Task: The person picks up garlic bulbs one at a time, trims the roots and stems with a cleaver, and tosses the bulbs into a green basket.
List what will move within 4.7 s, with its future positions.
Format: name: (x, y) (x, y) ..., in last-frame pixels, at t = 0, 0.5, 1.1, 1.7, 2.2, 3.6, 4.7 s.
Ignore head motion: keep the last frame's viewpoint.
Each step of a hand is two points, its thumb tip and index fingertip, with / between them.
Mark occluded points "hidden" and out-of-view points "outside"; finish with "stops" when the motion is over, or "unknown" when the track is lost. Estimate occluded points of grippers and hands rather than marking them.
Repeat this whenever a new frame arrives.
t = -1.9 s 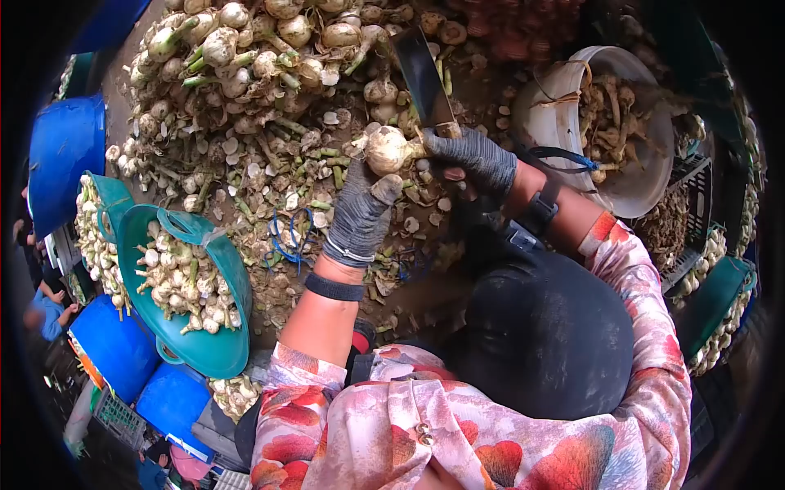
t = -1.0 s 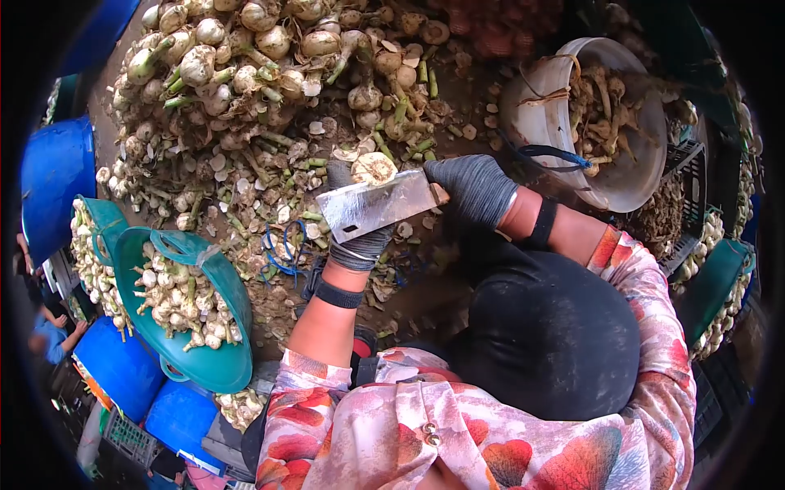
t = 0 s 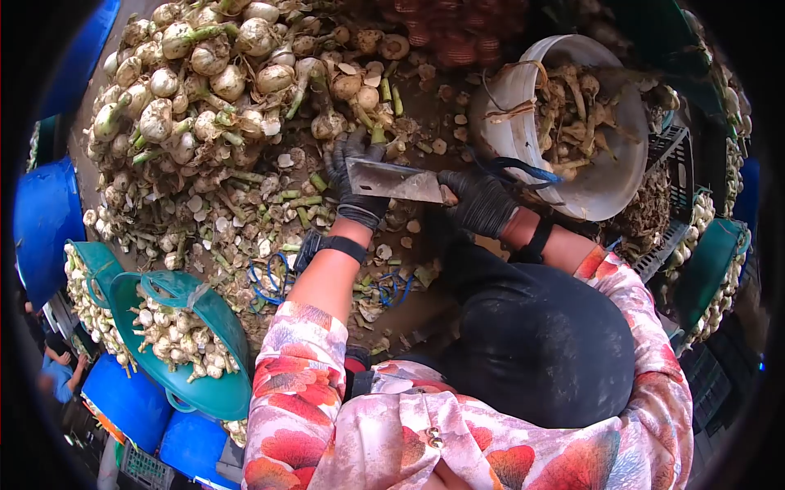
steel cleaver: (392, 181) (355, 163) (362, 157) (361, 247) (345, 264) (394, 144) (363, 135)
garlic bulb: (359, 152) (351, 227) (351, 193) (356, 213) (334, 226) hidden hidden
garlic bulb: (328, 125) (328, 125) (328, 125) (328, 125) (328, 125) (325, 108) (344, 188)
left hand: (396, 161)/(386, 141) (376, 225)/(353, 204) (385, 213)/(348, 173) (385, 233)/(355, 200) (357, 243)/(324, 213) (343, 122)/(323, 107) (369, 212)/(347, 172)
right hand: (441, 202)/(431, 182) (392, 223)/(401, 198) (413, 202)/(416, 179) (429, 228)/(416, 212) (416, 243)/(399, 230) (435, 184)/(434, 162) (400, 192)/(407, 177)

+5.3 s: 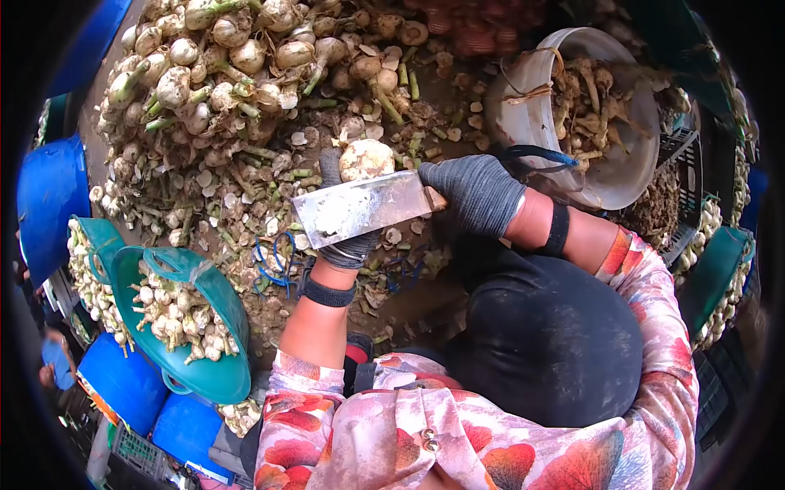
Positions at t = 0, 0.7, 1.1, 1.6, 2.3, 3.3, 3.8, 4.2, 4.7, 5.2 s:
steel cleaver: (362, 207) (421, 145) (420, 130) (370, 167) (378, 212) (385, 155) (407, 106) (431, 110) (347, 188) (364, 199)
garlic bulb: (365, 162) (142, 326) hidden hidden hidden hidden hidden hidden hidden hidden
garlic bulb: (352, 127) (352, 127) (352, 127) (362, 142) (364, 191) (300, 195) hidden hidden hidden hidden
garlic bulb: hidden hidden hidden hidden hidden hidden hidden (348, 113) (347, 155) (344, 175)
garlic bulb: (386, 80) (386, 80) (386, 80) (386, 80) (386, 80) (386, 80) (371, 88) (363, 132) stops
garlic bulb: hidden hidden hidden hidden hidden hidden (361, 69) (345, 87) stops
left hand: (343, 181)/(358, 149) (156, 294)/(133, 319) (344, 139)/(307, 136) (373, 167)/(371, 143) (390, 213)/(370, 187) (310, 200)/(312, 197) (284, 155)/(283, 147) (365, 125)/(333, 104) (366, 171)/(343, 141) (366, 186)/(333, 167)
right hand: (448, 216)/(429, 186) (459, 179)/(456, 159) (456, 177)/(457, 155) (435, 183)/(425, 163) (433, 199)/(422, 178) (441, 191)/(433, 168) (418, 142)/(433, 137) (446, 162)/(461, 152) (417, 197)/(408, 177) (423, 196)/(414, 178)

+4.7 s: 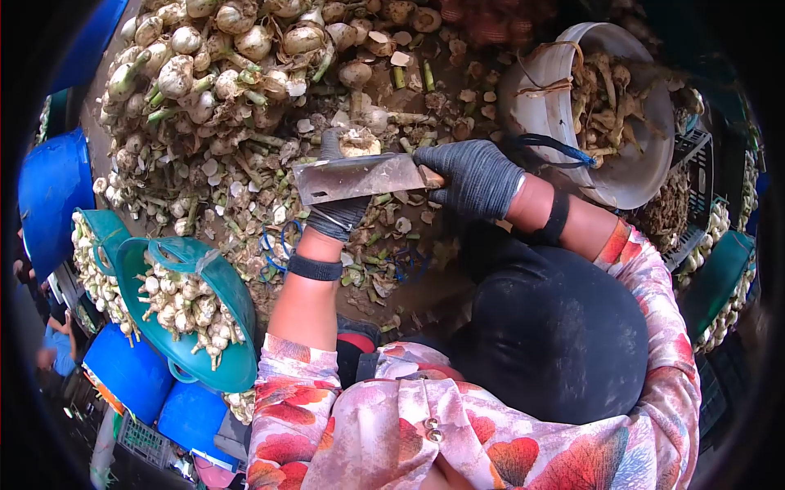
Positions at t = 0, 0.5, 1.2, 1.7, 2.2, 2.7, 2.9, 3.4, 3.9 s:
steel cleaver: (358, 179) (375, 189) (403, 133) (430, 114) (399, 129) (401, 77) (400, 89) (366, 196) (423, 131)
garlic bulb: (358, 145) (355, 165) (301, 214) hidden hidden hidden hidden hidden hidden
garlic bulb: (374, 119) (374, 119) (374, 119) (374, 119) (402, 142) (383, 198) (373, 162) (379, 153) (349, 220)
left hand: (377, 160)/(354, 129) (378, 176)/(343, 156) (281, 197)/(304, 179) (381, 141)/(369, 113) (400, 157)/(404, 144) (408, 203)/(374, 144) (397, 188)/(365, 141) (381, 175)/(373, 143) (389, 233)/(340, 194)
right hand: (431, 189)/(421, 168) (435, 187)/(426, 169) (429, 178)/(424, 153) (464, 166)/(464, 139) (446, 165)/(438, 140) (417, 152)/(427, 160) (415, 150)/(422, 166) (445, 198)/(437, 177) (467, 165)/(465, 145)

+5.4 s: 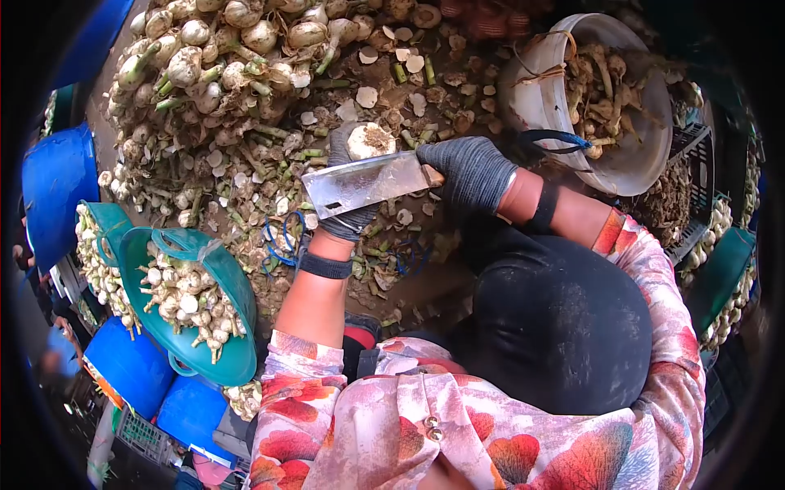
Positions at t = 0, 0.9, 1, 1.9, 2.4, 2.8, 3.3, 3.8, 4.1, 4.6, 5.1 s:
steel cleaver: (365, 184) (374, 109) (388, 94) (432, 133) (461, 130) (464, 135) (451, 148) (437, 147) (434, 153) (433, 132) (415, 116)
garlic bulb: (370, 143) (399, 172) (406, 162) hidden hidden hidden hidden hidden hidden hidden hidden
garlic bulb: hidden hidden hidden hidden hidden hidden hidden (294, 152) (343, 150) hidden hidden
left hand: (388, 159)/(365, 125) (416, 193)/(381, 133) (407, 183)/(351, 132) (267, 154)/(247, 119) (431, 15)/(425, 3) (387, 111)/(389, 84) (338, 217)/(331, 181) (304, 141)/(288, 139) (343, 133)/(363, 127) (326, 123)/(283, 122) (299, 118)/(296, 123)
right hand: (432, 182)/(425, 166) (407, 181)/(404, 161) (414, 174)/(411, 145) (475, 171)/(472, 141) (484, 169)/(485, 138) (485, 169)/(498, 132) (476, 183)/(480, 149) (467, 182)/(477, 164) (464, 186)/(471, 154) (456, 175)/(464, 153) (443, 157)/(447, 138)

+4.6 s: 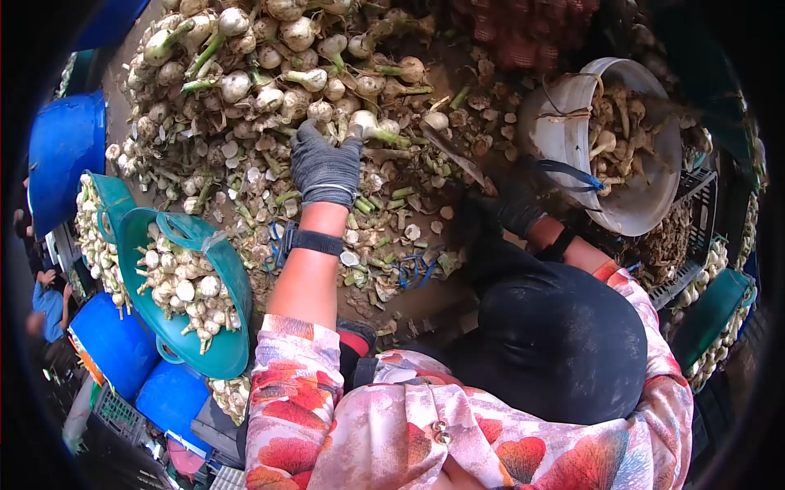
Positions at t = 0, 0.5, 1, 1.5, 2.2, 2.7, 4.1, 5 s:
steel cleaver: (453, 153) (438, 135) (385, 159) (432, 76) (384, 213) (430, 150) (365, 225) (372, 151)
garlic bulb: (319, 113) (319, 125) (375, 190) (415, 172) (390, 176) (234, 274) hidden hidden
garlic bulb: hidden hidden hidden (317, 192) (317, 192) (317, 192) (367, 187) (401, 196)
left hand: (352, 131)/(308, 124) (323, 122)/(318, 126) (381, 171)/(391, 160) (443, 193)/(420, 142) (406, 196)/(400, 170) (257, 265)/(248, 252) (379, 195)/(367, 173) (388, 164)/(400, 157)
right hand: (470, 198)/(479, 177) (460, 179)/(466, 161) (440, 190)/(436, 165) (433, 149)/(435, 165) (463, 217)/(448, 194) (471, 184)/(464, 160) (433, 216)/(424, 202) (422, 208)/(417, 170)

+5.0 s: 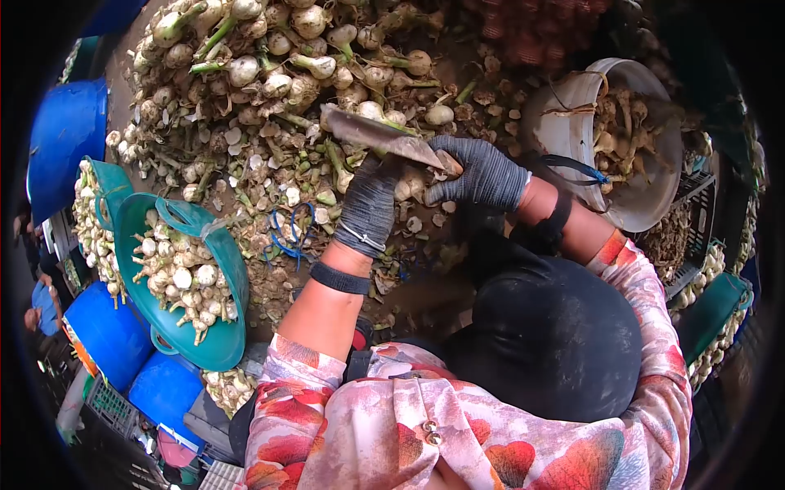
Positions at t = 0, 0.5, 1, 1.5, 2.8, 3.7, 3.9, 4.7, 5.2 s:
steel cleaver: (380, 137) (432, 138) (417, 136) (415, 123) (400, 188) (419, 159) (373, 180) (426, 102) (392, 191)
garlic bulb: (407, 184) (179, 279) hidden hidden hidden hidden hidden hidden hidden
garlic bulb: (332, 118) (332, 118) (329, 107) (372, 189) (394, 160) hidden hidden hidden hidden
garlic bulb: (345, 181) (345, 181) (345, 181) hidden hidden (337, 173) (359, 168) (402, 151) (396, 156)
left hand: (395, 152)/(406, 146) (167, 282)/(184, 252) (342, 116)/(321, 104) (388, 193)/(380, 172) (419, 190)/(404, 156) (351, 168)/(339, 168) (376, 194)/(368, 171) (420, 174)/(406, 139) (408, 187)/(389, 145)
right hand: (429, 196)/(424, 159) (473, 181)/(467, 160) (463, 171)/(459, 147) (445, 179)/(445, 153) (467, 196)/(459, 169) (465, 187)/(461, 169) (439, 195)/(433, 177) (438, 154)/(446, 149) (468, 205)/(452, 179)

